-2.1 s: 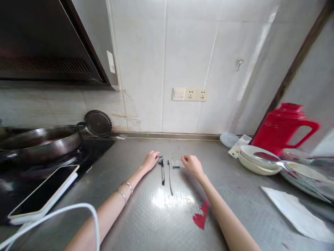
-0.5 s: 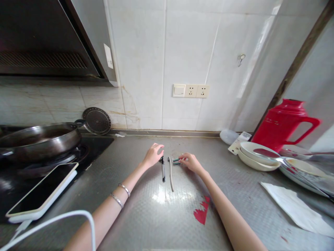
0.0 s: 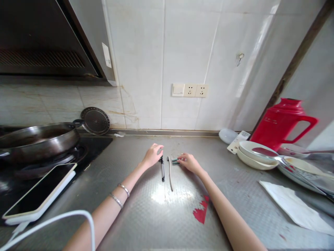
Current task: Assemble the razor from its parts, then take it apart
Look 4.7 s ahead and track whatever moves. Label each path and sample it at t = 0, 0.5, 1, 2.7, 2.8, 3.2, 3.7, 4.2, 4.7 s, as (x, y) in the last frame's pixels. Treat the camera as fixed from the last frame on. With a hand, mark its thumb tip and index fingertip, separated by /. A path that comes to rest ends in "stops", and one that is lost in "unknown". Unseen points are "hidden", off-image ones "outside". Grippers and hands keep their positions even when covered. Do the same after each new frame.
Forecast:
black and silver razor handle: (163, 169) (163, 169) (163, 169) (209, 165) (210, 166) (211, 167) stops
white toothbrush: (170, 174) (170, 174) (170, 174) (170, 174) (170, 174) (170, 174) (177, 168) (202, 174) (234, 174)
left hand: (162, 151)/(165, 148) (162, 151)/(165, 149) (160, 146)/(161, 147) (172, 174)/(166, 179) (172, 173)/(166, 177) (171, 174)/(168, 174) (176, 170)/(174, 173) (196, 172)/(192, 172) (174, 163)/(170, 153)
right hand: (178, 161)/(177, 160) (179, 158)/(180, 164) (176, 158)/(177, 162) (208, 165)/(212, 170) (209, 166)/(214, 170) (209, 166)/(214, 171) (200, 160)/(204, 167) (194, 161)/(196, 169) (220, 164)/(224, 170)

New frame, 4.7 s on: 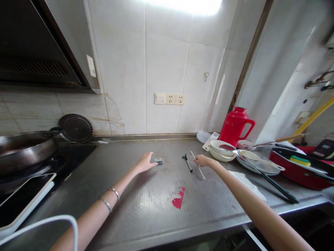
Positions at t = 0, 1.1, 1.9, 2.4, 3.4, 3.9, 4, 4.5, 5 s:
clear plastic blade case: (159, 161) (159, 161) (170, 163) (177, 167) (199, 162) stops
teal razor blade cartridge: (159, 162) (159, 162) (170, 163) (177, 167) (199, 162) hidden hidden hidden (198, 163)
left hand: (157, 163)/(154, 155) (156, 165)/(157, 156) (168, 169)/(169, 152) (176, 175)/(175, 156) (154, 166)/(154, 158) (148, 166)/(149, 159) (144, 165)/(145, 158) (136, 161)/(136, 162) (134, 162)/(135, 164)
right hand: (196, 161)/(198, 166) (194, 158)/(197, 162) (185, 168)/(181, 159) (180, 175)/(175, 163) (202, 165)/(198, 156) (200, 165)/(197, 155) (199, 161)/(198, 153) (178, 152)/(179, 158) (166, 163)/(168, 167)

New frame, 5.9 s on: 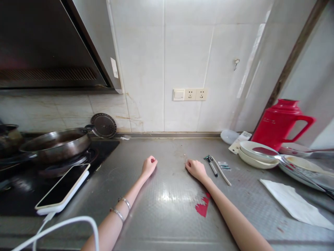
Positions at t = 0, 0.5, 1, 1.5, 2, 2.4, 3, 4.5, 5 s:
black and silver razor handle: (212, 167) (212, 167) (212, 167) (213, 166) (213, 166) (200, 154) (181, 156) (166, 164) (166, 163)
left hand: (155, 161)/(156, 163) (156, 161)/(156, 163) (156, 161)/(156, 164) (156, 162)/(156, 163) (156, 161)/(156, 163) (166, 159)/(165, 163) (184, 155)/(182, 164) (168, 163)/(164, 164) (167, 164)/(163, 167)
right hand: (187, 163)/(189, 168) (187, 163)/(189, 168) (213, 161)/(212, 159) (216, 168)/(214, 166) (216, 169)/(214, 169) (204, 160)/(202, 158) (183, 162)/(183, 160) (215, 170)/(212, 170) (221, 169)/(224, 172)

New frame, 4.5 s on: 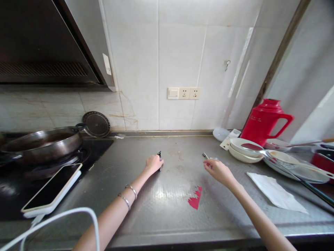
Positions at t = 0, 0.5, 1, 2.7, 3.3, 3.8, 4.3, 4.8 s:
white toothbrush: (208, 160) (208, 160) (214, 165) (170, 166) stops
clear plastic blade case: (216, 161) (216, 161) (216, 161) (216, 161) (216, 161) (216, 160) (213, 156) (191, 160)
teal razor blade cartridge: hidden hidden hidden hidden (215, 161) (216, 160) (213, 157) (190, 160)
left hand: (162, 160)/(159, 162) (162, 161)/(158, 165) (162, 159)/(158, 164) (146, 148)/(145, 154) (154, 149)/(153, 155) (160, 149)/(159, 155) (167, 154)/(166, 156) (188, 171)/(184, 156)
right hand: (207, 166)/(204, 165) (213, 164)/(215, 167) (211, 166)/(211, 166) (208, 155)/(204, 153) (222, 166)/(213, 156) (222, 166)/(212, 155) (219, 162)/(211, 150) (199, 166)/(186, 151)

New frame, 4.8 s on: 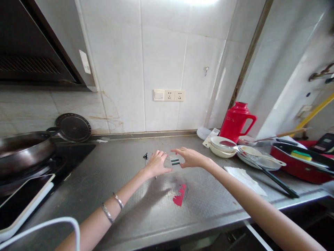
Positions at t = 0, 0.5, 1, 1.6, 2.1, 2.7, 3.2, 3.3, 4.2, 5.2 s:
clear plastic blade case: (175, 160) (167, 160) (162, 161) stops
teal razor blade cartridge: (175, 160) (167, 160) (162, 161) stops
left hand: (172, 171)/(169, 157) (168, 167)/(166, 157) (163, 166)/(161, 160) (161, 168)/(158, 162) (159, 167)/(157, 160) (144, 158)/(144, 158) (133, 161)/(133, 162) (133, 162)/(133, 163) (133, 161)/(133, 162) (146, 154)/(146, 157)
right hand: (183, 166)/(171, 152) (177, 166)/(169, 149) (180, 169)/(174, 156) (178, 171)/(171, 159) (177, 170)/(170, 159) (176, 158)/(178, 160) stops

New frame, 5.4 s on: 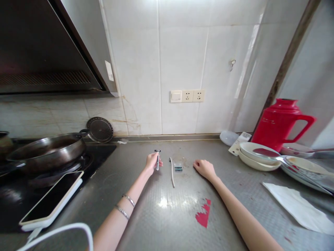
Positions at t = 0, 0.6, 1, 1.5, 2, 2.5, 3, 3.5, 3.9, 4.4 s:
black and silver razor handle: (158, 160) (157, 163) (156, 164) (157, 165) (158, 167) (158, 161) (159, 161) (157, 161) (156, 160) (155, 151)
white toothbrush: (172, 172) (172, 172) (172, 172) (172, 172) (172, 172) (172, 172) (172, 172) (170, 171) (168, 171) (183, 140)
left hand: (160, 153)/(160, 157) (160, 153)/(161, 159) (159, 154)/(159, 161) (159, 155)/(160, 162) (160, 156)/(160, 162) (160, 153)/(163, 156) (164, 153)/(163, 153) (165, 153)/(163, 152) (165, 154)/(163, 153) (168, 148)/(166, 147)
right hand: (196, 163)/(198, 168) (196, 163)/(198, 168) (196, 163)/(198, 168) (196, 163)/(198, 168) (196, 163)/(198, 168) (196, 163)/(198, 168) (194, 159)/(195, 165) (170, 176)/(175, 178) (172, 175)/(174, 180) (188, 145)/(186, 149)

